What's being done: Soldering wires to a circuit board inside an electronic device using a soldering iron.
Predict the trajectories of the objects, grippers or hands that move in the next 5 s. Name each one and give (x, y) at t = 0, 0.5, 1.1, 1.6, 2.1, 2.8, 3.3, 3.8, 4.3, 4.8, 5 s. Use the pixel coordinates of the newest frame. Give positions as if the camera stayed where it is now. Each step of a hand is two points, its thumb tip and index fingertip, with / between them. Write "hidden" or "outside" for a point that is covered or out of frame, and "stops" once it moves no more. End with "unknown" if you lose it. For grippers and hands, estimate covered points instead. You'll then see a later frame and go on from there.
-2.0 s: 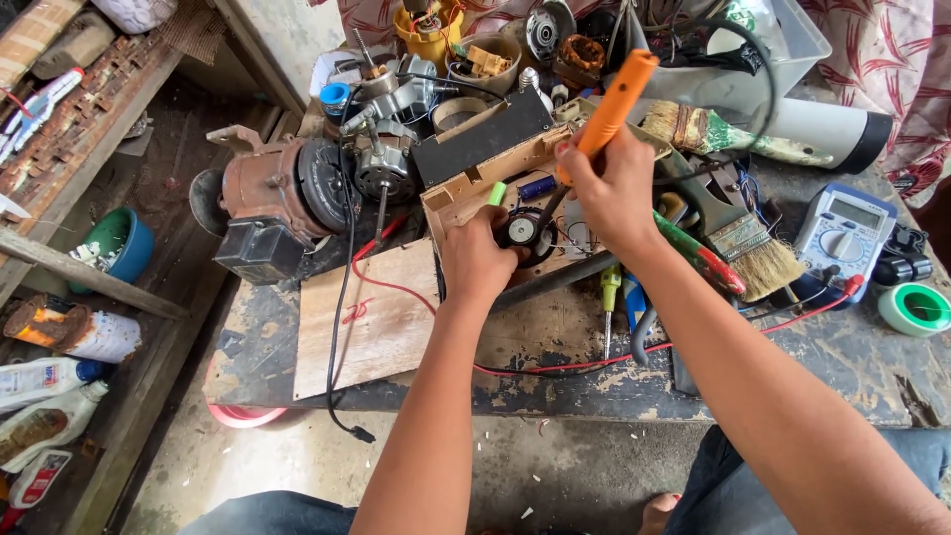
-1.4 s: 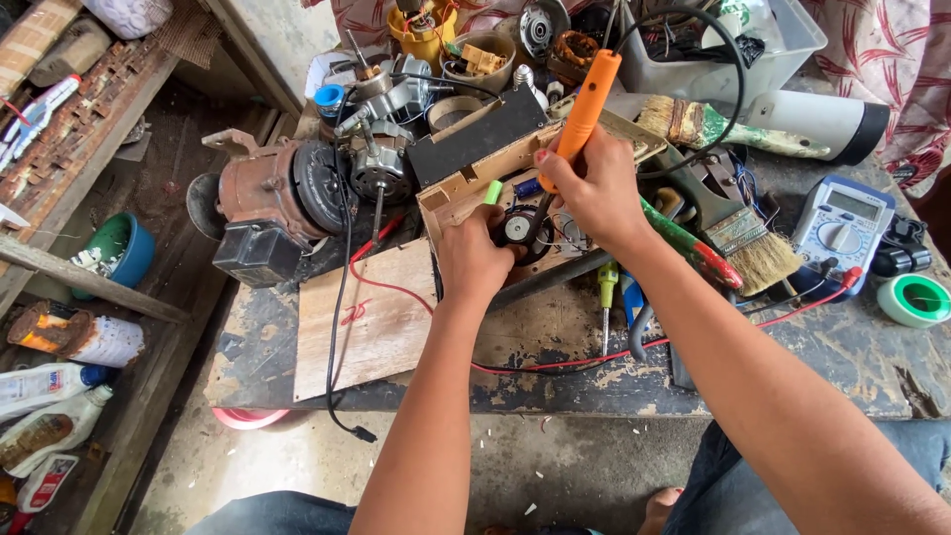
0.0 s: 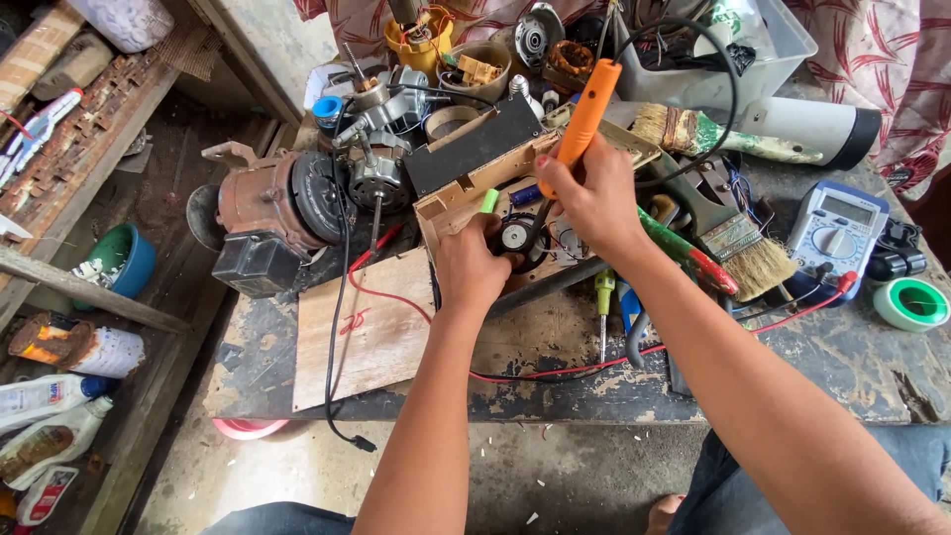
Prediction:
orange soldering iron: (576, 134) (600, 135) (584, 133) (593, 140) (565, 147) (582, 144) (568, 149) (581, 144) (578, 140) (560, 156) (559, 154)
right hand: (545, 158)/(549, 162) (564, 143)/(567, 146) (549, 152)/(551, 155) (554, 148)/(556, 148) (527, 167)/(532, 165) (542, 158)/(544, 151) (536, 172)/(540, 168) (547, 161)/(547, 156) (542, 161)/(547, 159) (528, 182)/(529, 181) (527, 179)/(530, 180)

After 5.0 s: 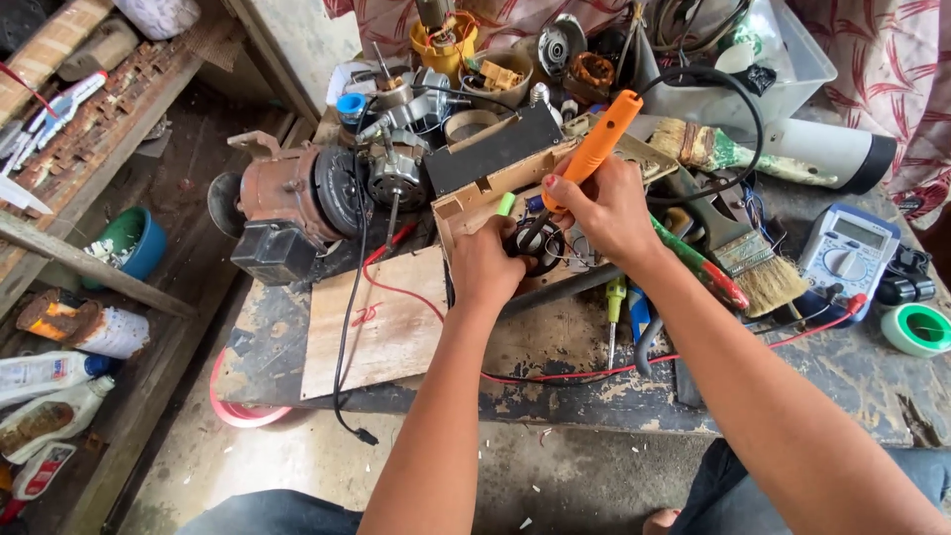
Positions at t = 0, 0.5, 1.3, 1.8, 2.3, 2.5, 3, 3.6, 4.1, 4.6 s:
orange soldering iron: (585, 158) (586, 157) (599, 153) (603, 152) (608, 151) (607, 146) (617, 149) (586, 156) (602, 153) (581, 164)
right hand: (552, 181)/(554, 181) (553, 183)/(553, 182) (563, 172)/(563, 174) (569, 166)/(570, 172) (575, 168)/(575, 170) (575, 167)/(575, 170) (587, 162)/(587, 165) (564, 174)/(565, 178) (575, 169)/(575, 175) (560, 188)/(557, 193)

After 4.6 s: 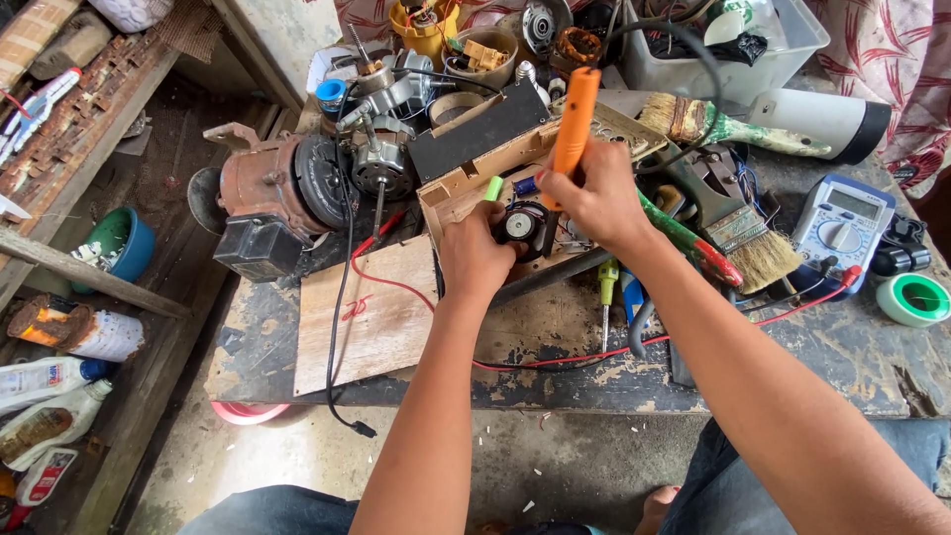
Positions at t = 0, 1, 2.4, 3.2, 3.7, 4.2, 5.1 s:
orange soldering iron: (568, 144) (596, 128) (591, 132) (587, 131) (589, 131) (590, 129) (595, 126)
right hand: (547, 170)/(544, 176) (564, 141)/(567, 147) (556, 146)/(559, 149) (557, 140)/(559, 145) (559, 141)/(557, 143) (562, 139)/(560, 141) (567, 140)/(566, 145)

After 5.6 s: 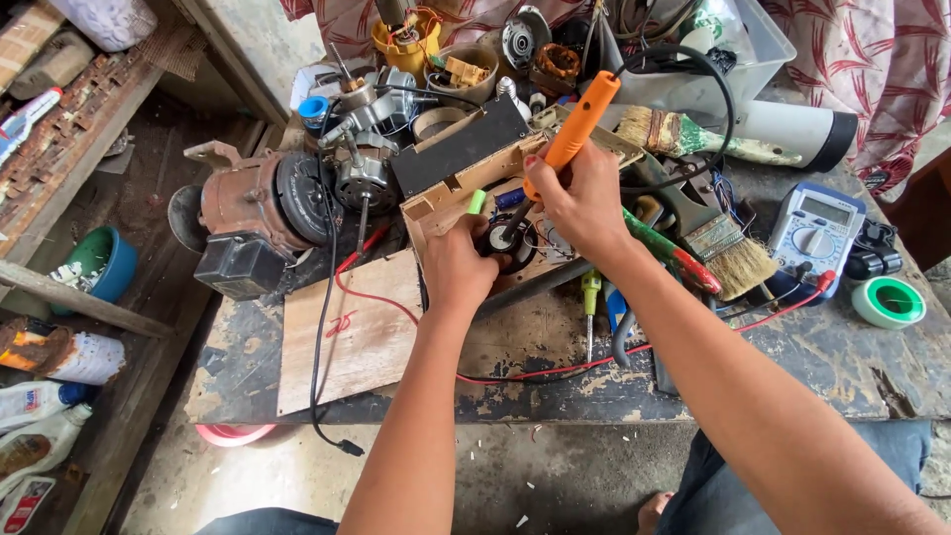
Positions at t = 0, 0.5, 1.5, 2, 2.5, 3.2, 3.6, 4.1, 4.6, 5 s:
orange soldering iron: (566, 144) (567, 142) (570, 141) (571, 140) (570, 144) (573, 144) (572, 148) (545, 155) (560, 149) (562, 149)
right hand: (541, 158)/(541, 162) (542, 158)/(541, 164) (541, 159)/(542, 163) (544, 154)/(546, 161) (542, 158)/(544, 163) (543, 159)/(544, 162) (540, 154)/(541, 160) (504, 190)/(519, 177) (521, 171)/(528, 167) (523, 169)/(526, 166)

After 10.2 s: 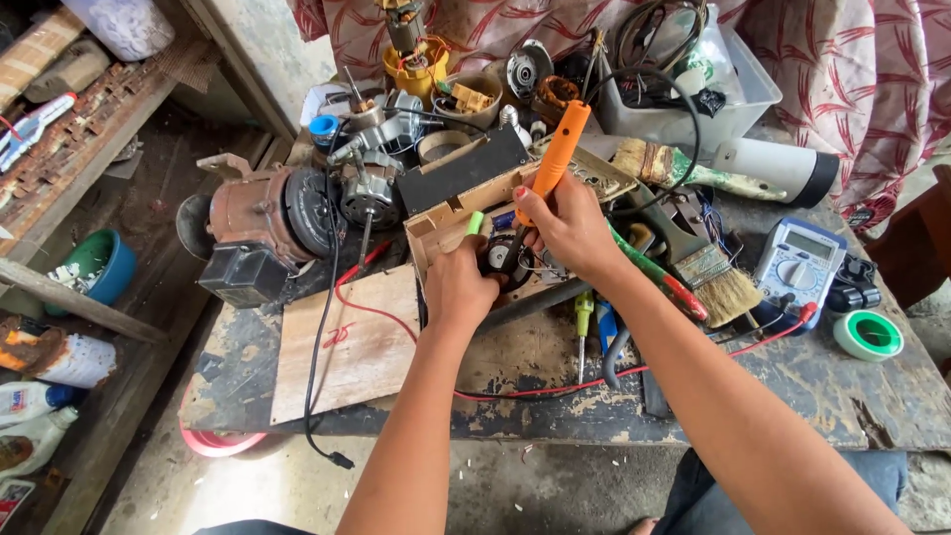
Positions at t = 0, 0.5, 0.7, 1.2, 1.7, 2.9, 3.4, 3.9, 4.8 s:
orange soldering iron: (548, 169) (565, 165) (553, 171) (575, 164) (554, 171) (544, 180) (582, 171) (567, 176) (578, 178)
right hand: (521, 186)/(524, 195) (536, 179)/(536, 186) (526, 191)/(529, 198) (547, 178)/(545, 183) (528, 192)/(528, 198) (523, 204)/(523, 206) (550, 182)/(548, 188) (534, 192)/(534, 191) (541, 188)/(544, 187)

